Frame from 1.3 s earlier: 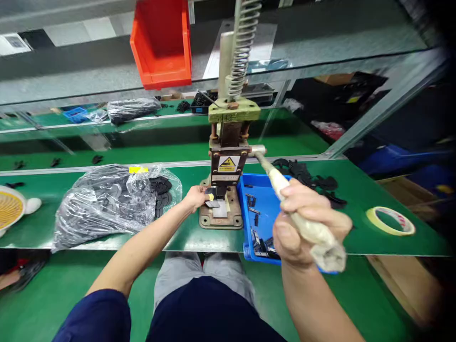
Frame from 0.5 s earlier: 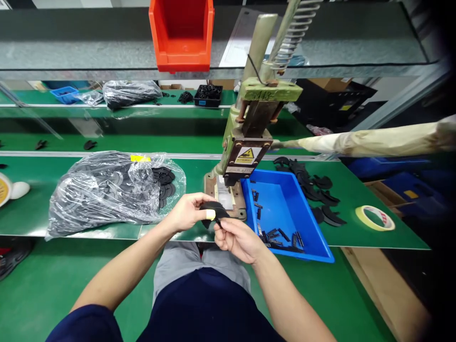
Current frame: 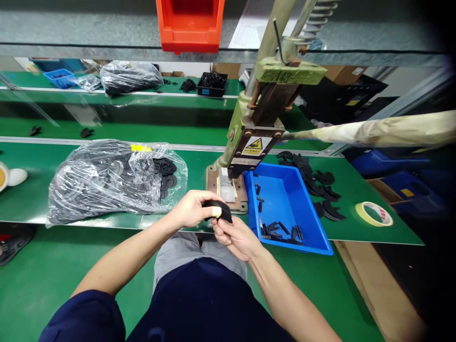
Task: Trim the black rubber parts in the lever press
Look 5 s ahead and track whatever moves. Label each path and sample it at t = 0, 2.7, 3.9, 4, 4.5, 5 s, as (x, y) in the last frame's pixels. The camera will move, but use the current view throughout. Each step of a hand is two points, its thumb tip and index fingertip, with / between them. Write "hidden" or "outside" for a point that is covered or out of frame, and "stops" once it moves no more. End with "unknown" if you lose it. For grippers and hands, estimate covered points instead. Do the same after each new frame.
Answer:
black curved rubber assembly: (219, 210) (126, 132) stops
small black strip: hidden hidden (258, 215) (256, 215) (251, 208) (246, 212)
left hand: (223, 213)/(225, 208) (175, 143)/(175, 140) (231, 226)/(238, 222) (230, 227)/(237, 222) (231, 233)/(238, 226) (225, 231)/(234, 232)
right hand: (218, 222)/(213, 226) (262, 223)/(268, 228) (240, 235)/(239, 225) (240, 232)/(238, 225) (240, 227)/(237, 224) (237, 230)/(232, 230)

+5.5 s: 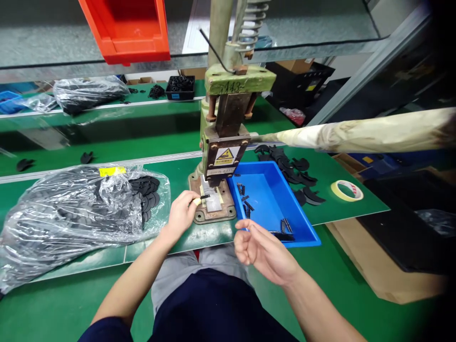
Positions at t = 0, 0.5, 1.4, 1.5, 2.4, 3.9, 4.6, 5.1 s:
tape-wrapped press lever: (360, 136) (360, 136) (274, 194) (275, 195) (272, 193) (275, 194) stops
small black strip: (204, 197) (212, 188) (206, 191) (202, 192) (210, 194) hidden hidden hidden
left hand: (198, 199)/(201, 201) (201, 193)/(208, 193) (199, 198)/(210, 194) (198, 200)/(209, 195) (155, 183)/(150, 181) (209, 190)/(199, 190) (205, 193)/(200, 194) unknown
right hand: (246, 224)/(237, 227) (300, 215)/(283, 214) (279, 229)/(282, 239) (280, 231)/(285, 239) (281, 229)/(281, 239) stops

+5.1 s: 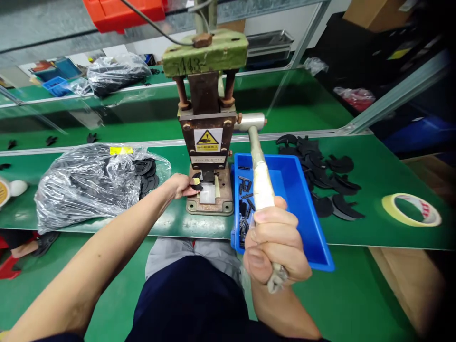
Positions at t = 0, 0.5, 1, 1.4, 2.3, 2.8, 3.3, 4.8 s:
black crescent rubber part: hidden hidden hidden hidden hidden (151, 170) (156, 181) (200, 177)

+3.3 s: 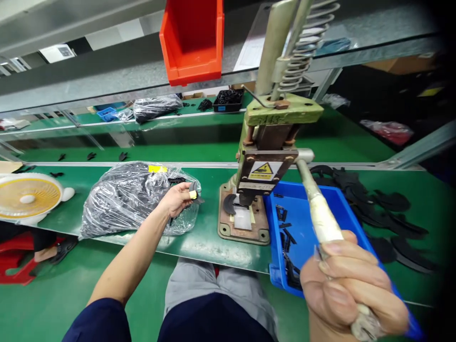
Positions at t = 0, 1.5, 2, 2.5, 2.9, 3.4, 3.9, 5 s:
tape-wrapped press lever: (327, 228) hidden hidden (354, 229) (383, 228) (409, 170) stops
black crescent rubber part: (229, 203) (235, 209) (235, 208) (235, 209) (235, 216) (223, 226) (224, 248) (227, 270)
black crescent rubber part: (195, 199) (234, 199) (233, 201) (233, 199) (232, 202) hidden hidden hidden
left hand: (199, 194)/(195, 187) (239, 204)/(236, 197) (233, 204)/(235, 197) (237, 209)/(233, 197) (241, 209)/(235, 205) (230, 228)/(228, 222) (230, 248)/(230, 239) (219, 280)/(228, 281)

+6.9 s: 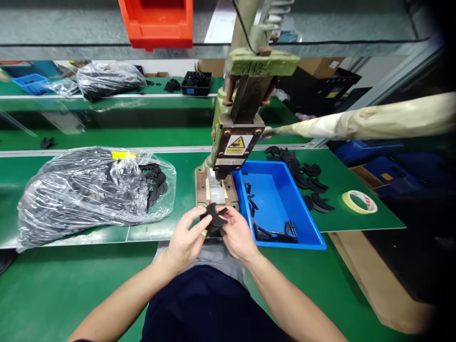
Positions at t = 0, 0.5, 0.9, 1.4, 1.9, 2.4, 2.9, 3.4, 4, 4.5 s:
black crescent rubber part: (214, 218) (176, 180) (122, 138) (110, 138) (96, 139) stops
small black strip: hidden hidden hidden hidden hidden (232, 218) (227, 231) (214, 236) (210, 234) (206, 229)
left hand: (201, 228)/(210, 216) (180, 182)/(174, 185) (121, 135)/(120, 137) unknown
right hand: (216, 216)/(215, 211) (237, 209)/(244, 189) unknown

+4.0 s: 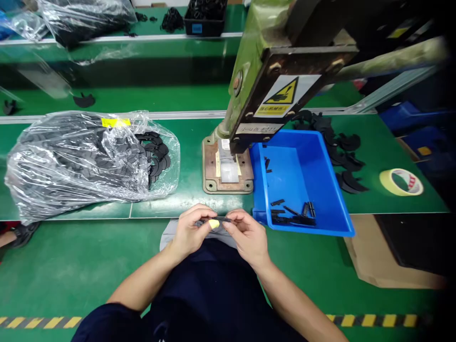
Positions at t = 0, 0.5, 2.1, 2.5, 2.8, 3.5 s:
tape-wrapped press lever: (399, 63) hidden hidden hidden (334, 162) (342, 166)
small black strip: (221, 219) (216, 214) (226, 160) stops
left hand: (217, 221)/(217, 217) (211, 216)/(215, 211) (215, 165)/(225, 161) (187, 157)/(193, 152) (166, 151)/(156, 144) (138, 155)/(142, 145)

